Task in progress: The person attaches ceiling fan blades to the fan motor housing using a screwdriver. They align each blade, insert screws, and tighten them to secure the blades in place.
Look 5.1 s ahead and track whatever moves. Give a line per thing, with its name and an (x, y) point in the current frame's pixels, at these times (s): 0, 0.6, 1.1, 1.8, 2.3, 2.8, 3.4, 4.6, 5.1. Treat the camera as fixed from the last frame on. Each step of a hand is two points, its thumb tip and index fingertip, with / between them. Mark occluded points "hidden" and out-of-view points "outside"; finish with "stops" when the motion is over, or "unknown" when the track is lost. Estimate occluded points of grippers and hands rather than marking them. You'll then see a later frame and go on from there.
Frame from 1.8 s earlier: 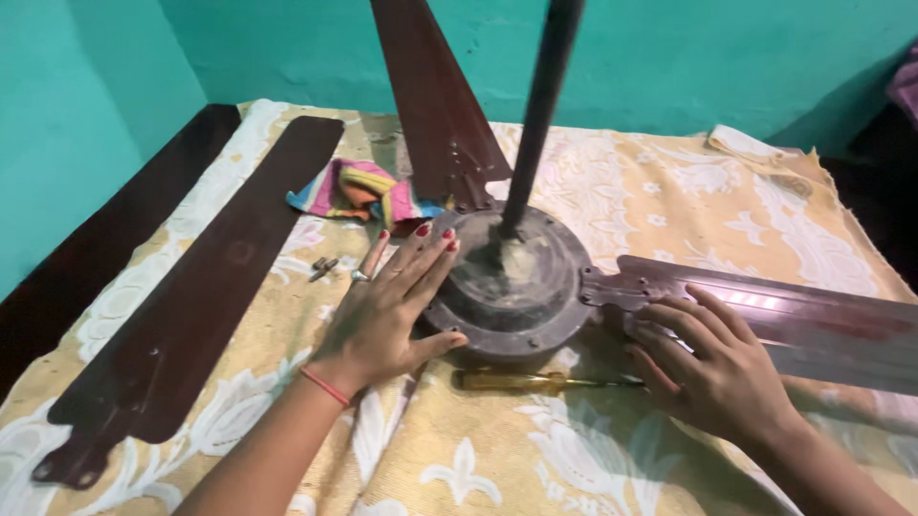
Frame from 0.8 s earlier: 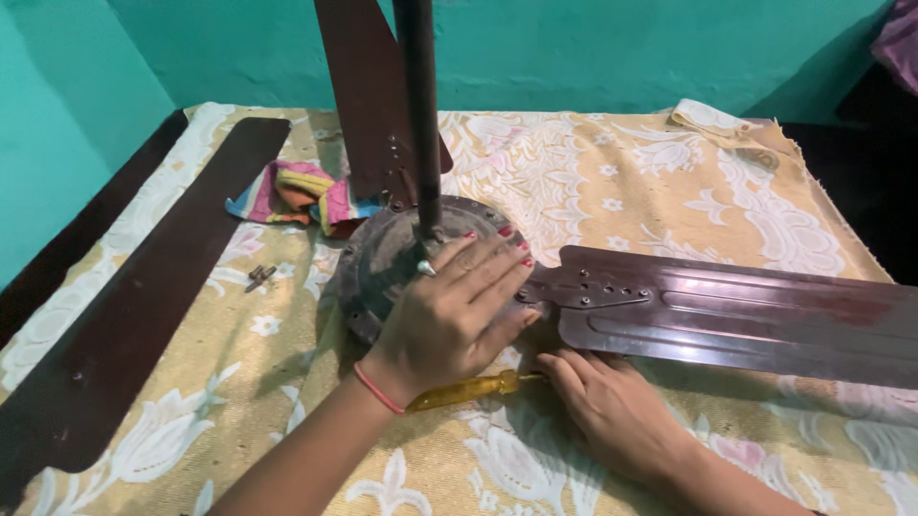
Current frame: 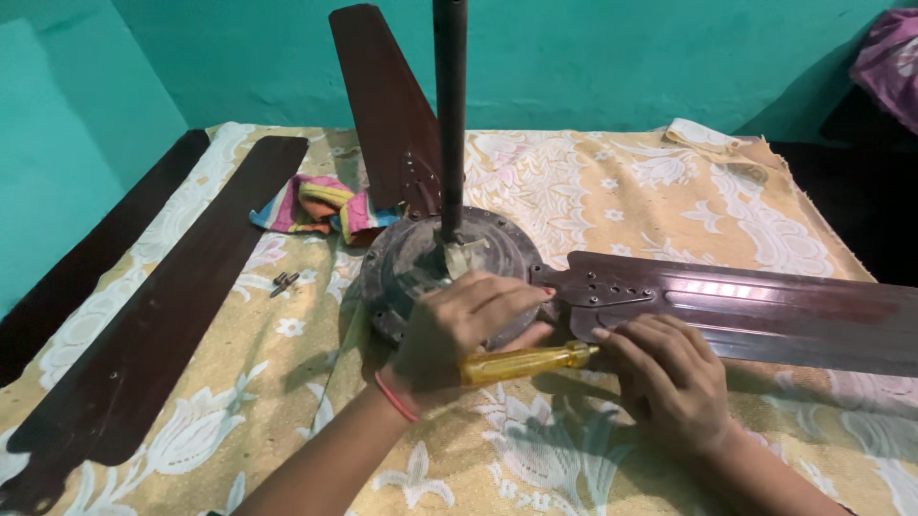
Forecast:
yellow-handled screwdriver: (567, 357) (484, 263) (495, 287) (447, 268) (544, 148) (565, 193) (554, 194) (574, 194) (566, 202)
left hand: (544, 329)/(545, 292) (457, 249)/(456, 242) (493, 285)/(481, 245) (429, 249)/(383, 205) (570, 122)/(551, 26) (603, 183)/(601, 69) (601, 192)/(582, 61) (613, 196)/(615, 78) (609, 193)/(607, 79)
right hand: (614, 357)/(604, 327) (617, 329)/(626, 281) (562, 333)/(560, 289) (570, 355)/(572, 249) (577, 369)/(568, 258) (576, 370)/(571, 260) stops

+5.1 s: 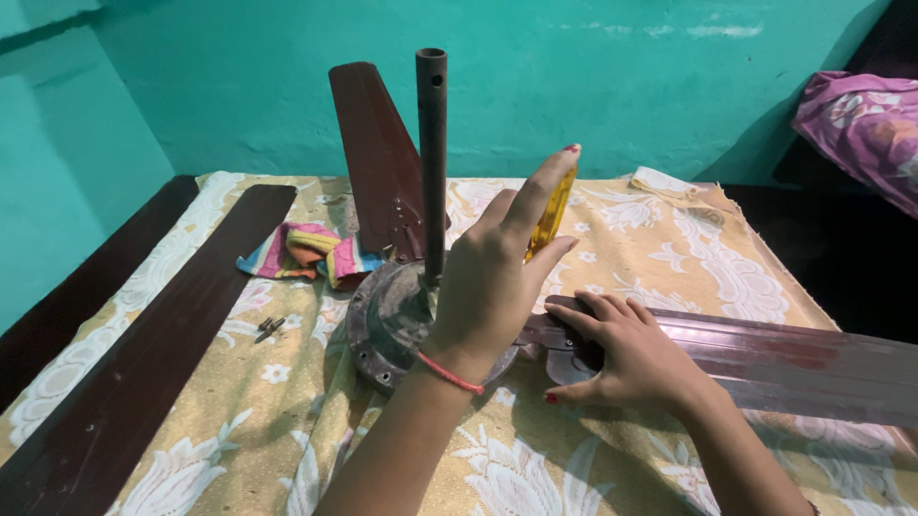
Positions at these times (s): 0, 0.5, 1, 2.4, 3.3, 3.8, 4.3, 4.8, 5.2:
yellow-handled screwdriver: (541, 247) (533, 242) (542, 230) (534, 237) (572, 261) (547, 239) (558, 254) (537, 248) (547, 238)
left hand: (579, 239)/(569, 145) (560, 215)/(555, 136) (562, 221)/(555, 145) (555, 216)/(555, 150) (590, 268)/(570, 204) (529, 331)/(522, 315) (546, 309)/(528, 312) (537, 307)/(525, 314) (530, 305)/(525, 310)
right hand: (554, 408)/(548, 300) (555, 406)/(548, 300) (555, 407)/(547, 300) (554, 405)/(548, 303) (613, 231)/(600, 222) (555, 191)/(567, 203) (526, 203)/(586, 211) (495, 208)/(556, 205) (523, 162)/(527, 193)

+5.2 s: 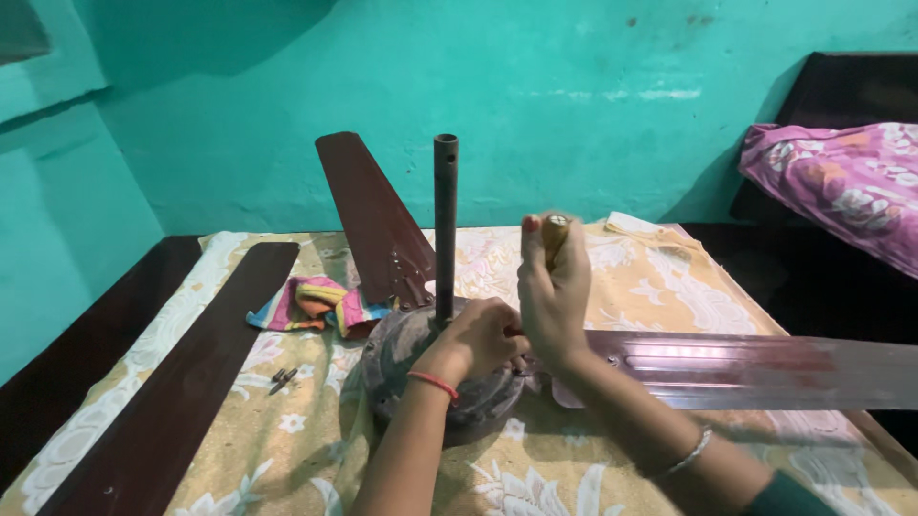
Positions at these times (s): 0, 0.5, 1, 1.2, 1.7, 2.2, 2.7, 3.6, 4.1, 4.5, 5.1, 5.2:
yellow-handled screwdriver: (544, 280) (535, 282) (543, 287) (537, 293) (517, 295) (543, 287) (534, 292) (530, 305) (537, 296) (538, 290) (539, 300) (550, 302)
left hand: (531, 341)/(527, 346) (539, 347)/(521, 351) (512, 325)/(482, 300) (474, 285)/(451, 273) (461, 294)/(454, 281) (471, 281)/(436, 270) (530, 334)/(521, 328) (531, 346)/(532, 345) (531, 345)/(531, 339) (533, 345)/(524, 342) (561, 253)/(558, 199) (579, 249)/(588, 197)
right hand: (522, 217)/(527, 243) (515, 212)/(532, 262) (529, 209)/(538, 260) (524, 203)/(533, 254) (486, 220)/(495, 259) (523, 219)/(540, 262) (501, 251)/(554, 267) (488, 272)/(538, 268) (536, 298)/(556, 246) (537, 325)/(537, 309) (530, 341)/(527, 318) (537, 340)/(535, 315)

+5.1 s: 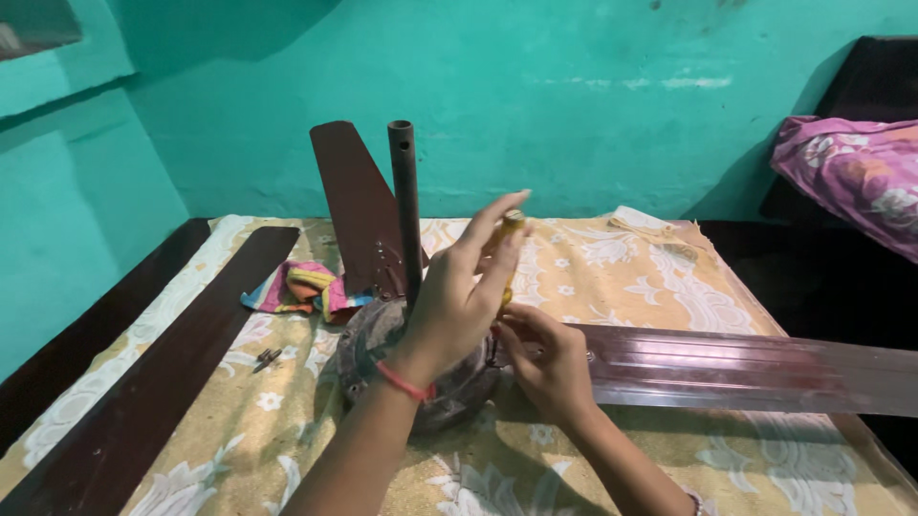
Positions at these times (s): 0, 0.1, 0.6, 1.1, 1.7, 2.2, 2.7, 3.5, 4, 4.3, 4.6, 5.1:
yellow-handled screwdriver: (505, 291) (515, 293) (524, 268) (552, 253) (502, 264) (509, 259) (513, 246) (479, 286) (483, 275) (495, 276) (511, 278) (505, 283)
left hand: (516, 243)/(517, 188) (536, 240)/(547, 186) (546, 244)/(562, 210) (571, 242)/(583, 208) (534, 235)/(530, 203) (533, 236)/(540, 187) (536, 226)/(541, 190) (469, 279)/(483, 274) (484, 263)/(492, 251) (505, 260)/(507, 237) (541, 250)/(536, 219) (526, 240)/(532, 207)
right hand: (501, 331)/(501, 309) (509, 331)/(509, 306) (508, 402)/(517, 321) (531, 422)/(524, 333) (533, 424)/(527, 328) (526, 425)/(523, 328) (551, 431)/(553, 399) (567, 426)/(536, 323) (562, 418)/(537, 318) (543, 421)/(525, 334) (528, 419)/(522, 380) (623, 362)/(601, 365)

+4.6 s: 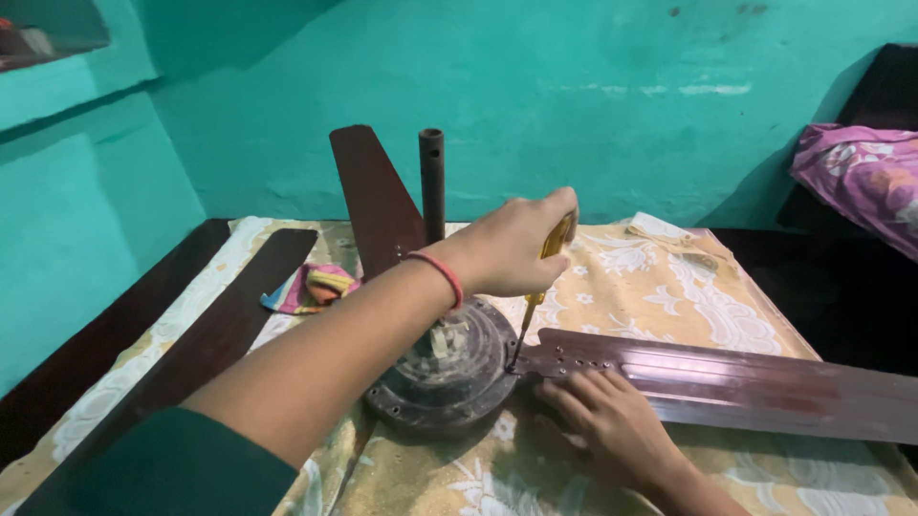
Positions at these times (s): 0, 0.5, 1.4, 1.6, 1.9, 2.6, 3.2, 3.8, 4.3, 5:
left hand: (569, 263)/(564, 232) (556, 254)/(562, 221) (555, 219)/(558, 207) (556, 220)/(553, 210) (557, 228)/(554, 213) (558, 233)/(556, 213) (565, 231)/(563, 210) (562, 225)/(557, 203) (546, 226)/(545, 197) (544, 235)/(544, 204)
right hand: (548, 433)/(543, 393) (643, 376)/(618, 378) (645, 385)/(630, 377) (643, 387)/(629, 383) (645, 385)/(629, 383) (647, 387)/(629, 390) (647, 389)/(634, 382) stops

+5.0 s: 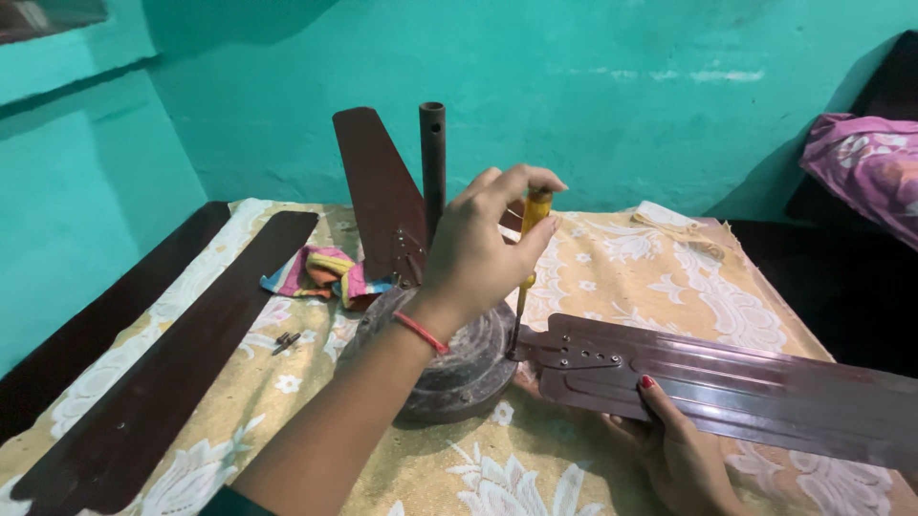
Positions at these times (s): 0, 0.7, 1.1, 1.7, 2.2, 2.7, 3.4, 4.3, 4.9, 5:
yellow-handled screwdriver: (528, 269) (533, 275) (539, 270) (538, 273) (544, 274) (545, 274) (532, 273) (538, 264) (539, 265) (547, 270)
glossy brown fan blade: (724, 390) (736, 385) (739, 385) (737, 385) (742, 387) (742, 387) (740, 387) (743, 398) (746, 416) (746, 416)
left hand: (551, 216)/(552, 183) (562, 200)/(573, 181) (577, 202)/(584, 180) (576, 205)/(587, 182) (582, 204)/(595, 184) (585, 202)/(590, 184) (562, 201)/(564, 181) (556, 225)/(567, 169) (561, 226)/(571, 173) (568, 216)/(577, 173)
right hand: (650, 383)/(640, 375) (649, 376)/(644, 369) (647, 377)/(638, 370) (643, 375)/(634, 375) (644, 377)/(634, 373) (646, 376)/(632, 374) (648, 378)/(636, 376) (647, 378)/(638, 378) (570, 342)/(576, 334) (545, 305)/(550, 298)

